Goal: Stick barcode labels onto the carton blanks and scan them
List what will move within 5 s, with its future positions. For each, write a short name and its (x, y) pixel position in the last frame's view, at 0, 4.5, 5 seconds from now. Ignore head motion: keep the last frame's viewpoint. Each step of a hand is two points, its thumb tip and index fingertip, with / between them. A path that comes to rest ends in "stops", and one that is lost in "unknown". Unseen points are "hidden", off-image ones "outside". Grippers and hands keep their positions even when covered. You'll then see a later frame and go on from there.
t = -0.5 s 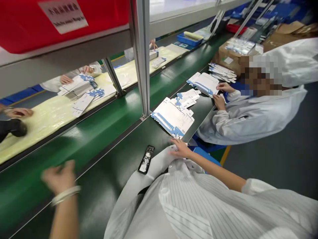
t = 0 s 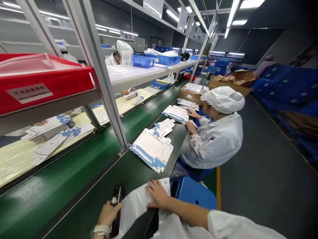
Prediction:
right hand: (146, 209)/(145, 187) (166, 132)/(158, 124) (167, 129)/(161, 125)

